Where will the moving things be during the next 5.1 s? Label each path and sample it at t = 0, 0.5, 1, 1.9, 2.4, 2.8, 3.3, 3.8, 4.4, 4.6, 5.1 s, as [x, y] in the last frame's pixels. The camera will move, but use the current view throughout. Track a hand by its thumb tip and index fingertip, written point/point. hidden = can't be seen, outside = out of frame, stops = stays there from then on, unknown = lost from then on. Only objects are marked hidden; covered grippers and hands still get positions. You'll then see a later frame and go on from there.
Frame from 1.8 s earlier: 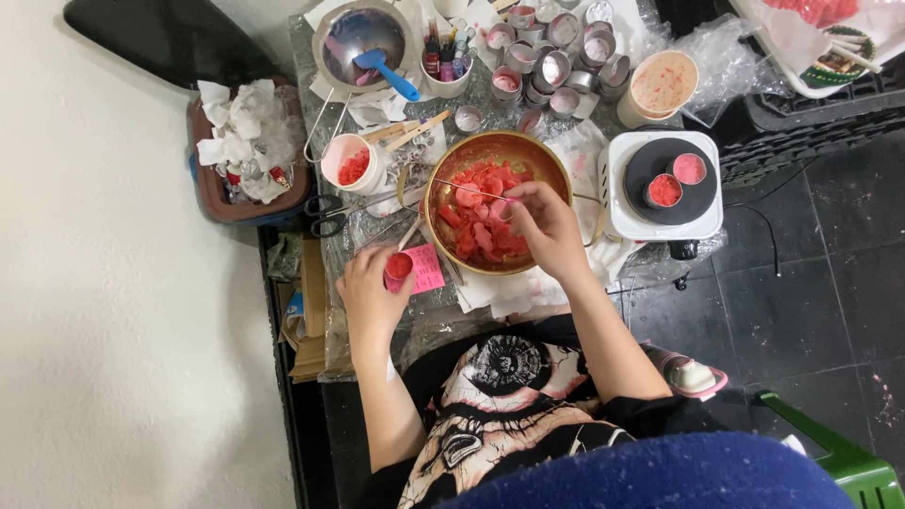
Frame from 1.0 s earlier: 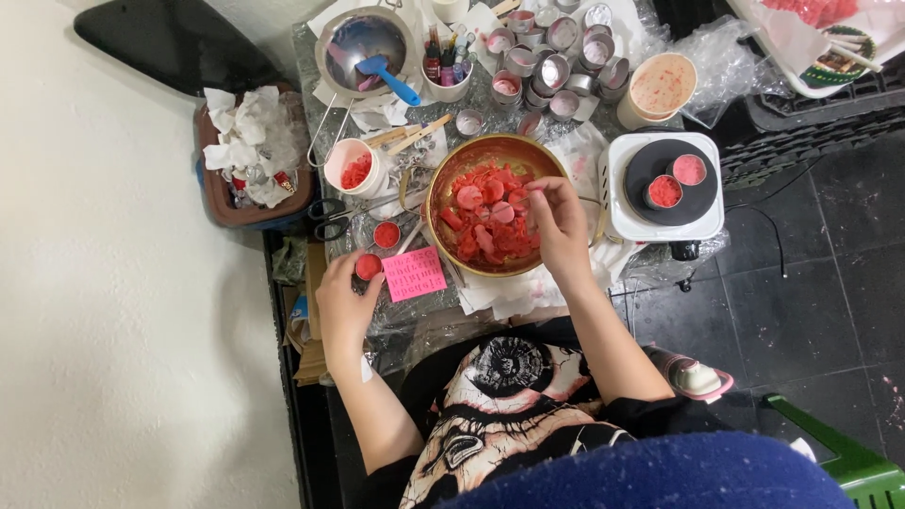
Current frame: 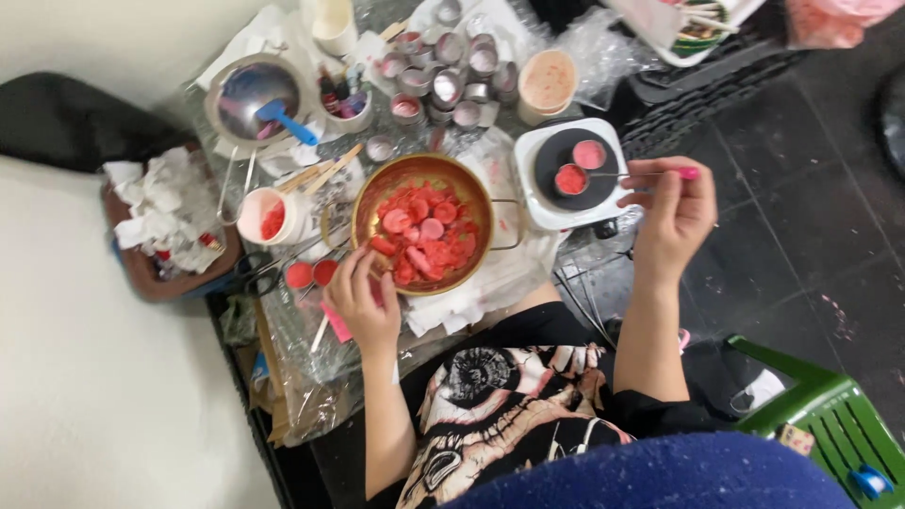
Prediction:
pink-handled needle tool: [648, 174] [616, 182] [616, 177] [615, 181] [641, 173] [631, 164] [640, 160] [634, 160] [631, 158] [631, 158] [643, 163]
right hand: [675, 168]/[664, 164] [631, 181]/[621, 179] [629, 175]/[620, 171] [626, 177]/[620, 173] [651, 170]/[647, 166] [642, 161]/[637, 158] [654, 158]/[649, 154] [645, 157]/[642, 153] [647, 156]/[641, 151] [643, 156]/[639, 151] [655, 159]/[650, 155]

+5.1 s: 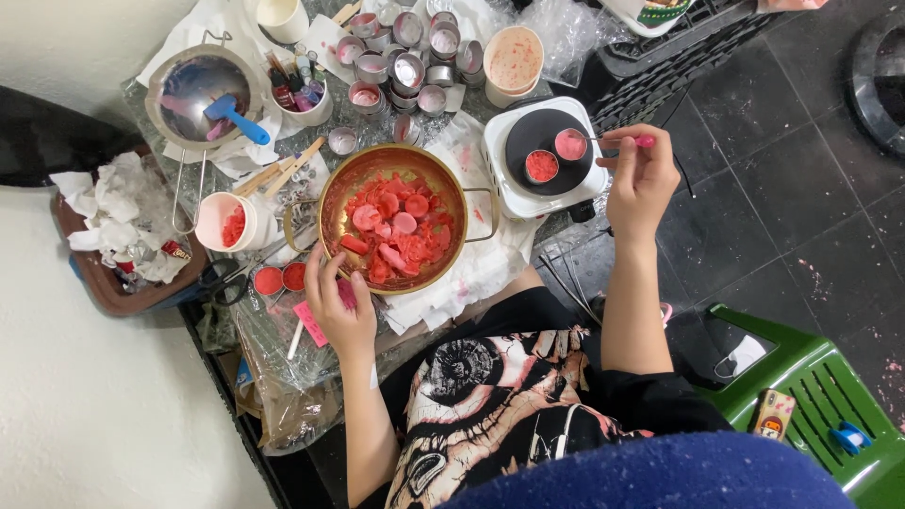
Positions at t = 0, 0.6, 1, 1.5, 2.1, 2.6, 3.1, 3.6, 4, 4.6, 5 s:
left hand: [355, 271]/[342, 256] [354, 271]/[342, 256] [354, 271]/[342, 256] [356, 271]/[341, 255] [294, 300]/[280, 293] [379, 285]/[351, 282] [348, 258]/[327, 239] [561, 157]/[558, 156] [551, 161]/[553, 163] stops

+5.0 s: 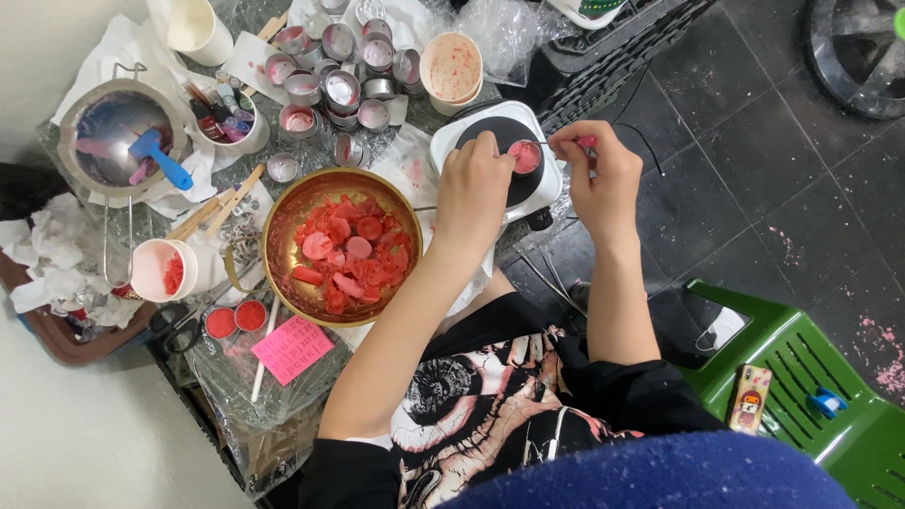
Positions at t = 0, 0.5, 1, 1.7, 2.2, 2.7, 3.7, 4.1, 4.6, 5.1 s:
pink-handled needle tool: [560, 143] [558, 146] [555, 157] [566, 150] [562, 152] [564, 151] [569, 160] [569, 151] [543, 170] [432, 249]
metal tweezers: hidden hidden hidden hidden hidden hidden [387, 238] [279, 329] [288, 327] [301, 325]
left hand: [503, 168]/[503, 170] [504, 165]/[501, 170] [502, 168]/[503, 168] [502, 167]/[499, 169] [499, 170]/[499, 171] [498, 170]/[499, 172] [395, 243]/[384, 227] [290, 323]/[275, 320] [294, 321]/[279, 318] [304, 315]/[290, 314]
right hand: [569, 136]/[567, 133] [564, 144]/[559, 137] [559, 152]/[555, 147] [573, 144]/[570, 140] [568, 147]/[562, 143] [569, 145]/[563, 140] [574, 160]/[571, 154] [575, 148]/[574, 142] [558, 161]/[556, 155] [438, 239]/[435, 235]

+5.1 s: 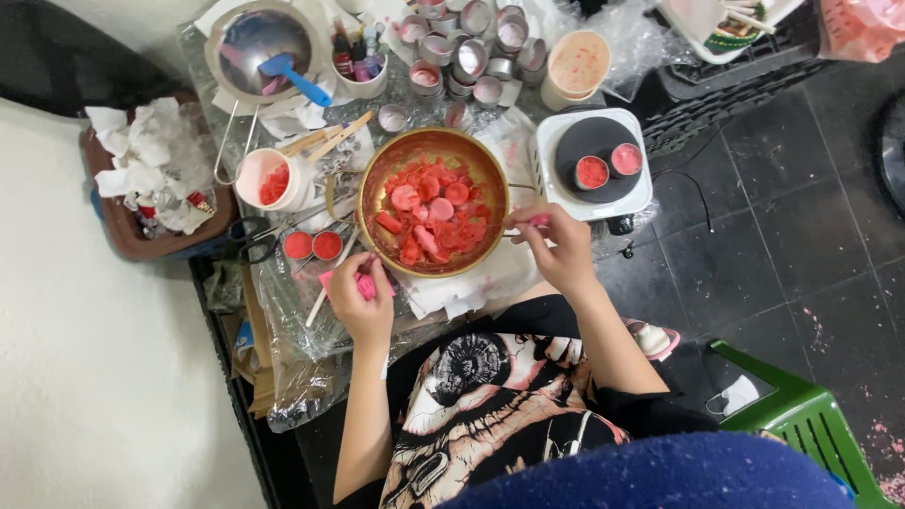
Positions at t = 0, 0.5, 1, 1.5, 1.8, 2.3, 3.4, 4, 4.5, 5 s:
pink-handled needle tool: [518, 228] [519, 217] [532, 210] [536, 209] [537, 209] [551, 215] [548, 216] [545, 206] [534, 206] [517, 212]
metal tweezers: [371, 269] [391, 266] [391, 266] [391, 267] [392, 267] [391, 267] [412, 284] [411, 282] [353, 274] [340, 233]
left hand: [375, 260]/[364, 256] [394, 264]/[391, 251] [394, 264]/[392, 251] [397, 265]/[393, 253] [397, 264]/[393, 252] [397, 264]/[393, 252] [435, 281]/[402, 265] [431, 279]/[399, 264] [353, 279]/[345, 275] [354, 241]/[345, 234]
right hand: [526, 219]/[525, 215] [525, 215]/[522, 208] [536, 203]/[535, 201] [543, 199]/[540, 198] [546, 199]/[545, 198] [574, 203]/[565, 200] [561, 208]/[546, 221] [567, 196]/[552, 205] [558, 196]/[546, 201] [538, 203]/[526, 208]

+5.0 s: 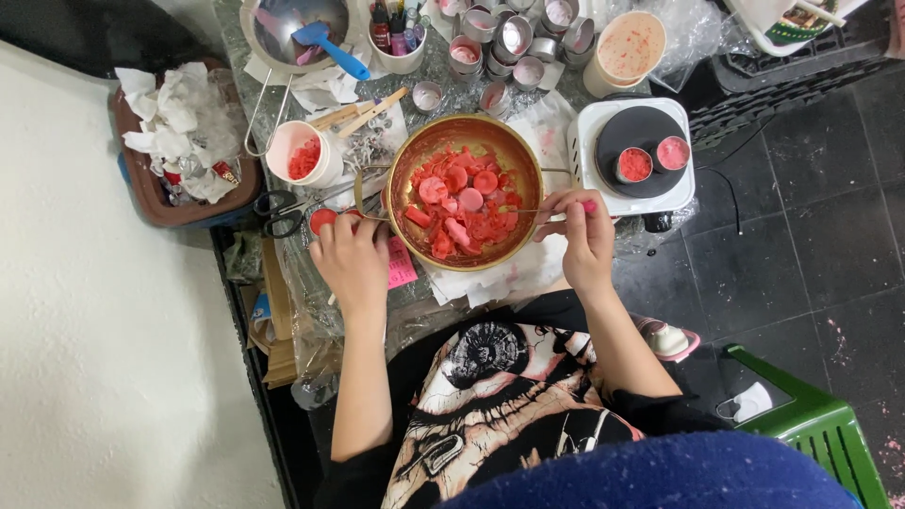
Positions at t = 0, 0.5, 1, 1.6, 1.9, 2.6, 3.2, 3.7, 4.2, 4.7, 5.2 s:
pink-handled needle tool: [552, 211] [548, 213] [534, 217] [535, 218] [533, 218] [539, 224] [668, 187] [670, 192] [707, 194] [683, 220] [736, 240]
white plastic spoon stained pink: [356, 257] [361, 218] [358, 220] [351, 225] [306, 261] [295, 161] [284, 62] stops
left hand: [382, 227]/[373, 219] [371, 215]/[358, 214] [367, 218]/[355, 216] [353, 231]/[345, 210] [319, 254]/[316, 236] [326, 71]/[316, 26] [386, 224]/[376, 207] [390, 229]/[376, 236] stops
right hand: [575, 203]/[562, 208] [573, 206]/[559, 211] [553, 211]/[540, 215] [551, 211]/[541, 215] [551, 211]/[540, 215] [554, 218]/[543, 221] [673, 185]/[668, 178] [679, 190]/[674, 185] [720, 193]/[714, 184] [718, 216]/[705, 212] [760, 227]/[747, 228]

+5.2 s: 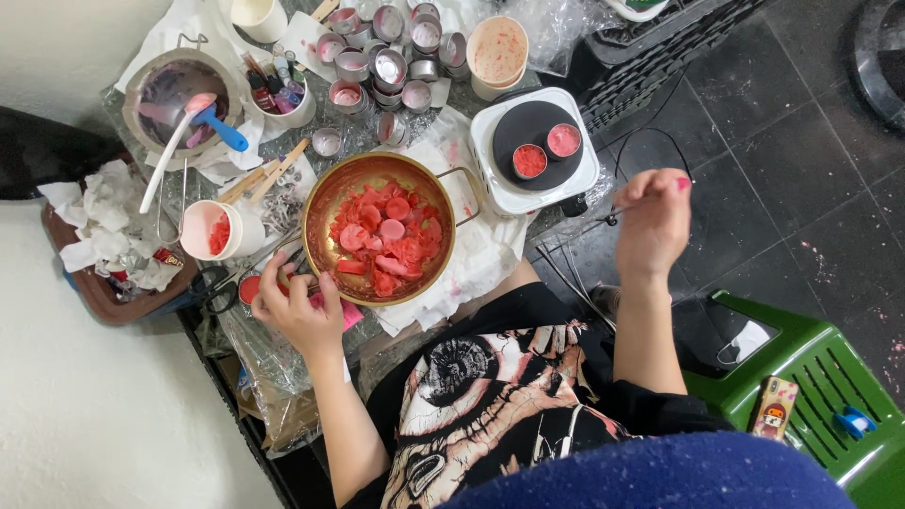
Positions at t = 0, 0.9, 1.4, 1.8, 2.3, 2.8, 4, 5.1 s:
pink-handled needle tool: [651, 197] [606, 199] [599, 200] [667, 196] [576, 172] [575, 173] [606, 160] [604, 158]
right hand: [668, 180]/[657, 183] [585, 199]/[610, 205] [589, 205]/[603, 210] [678, 189]/[650, 179] [583, 162]/[575, 172] [578, 163]/[571, 173] [613, 148]/[606, 158] [620, 147]/[606, 155]

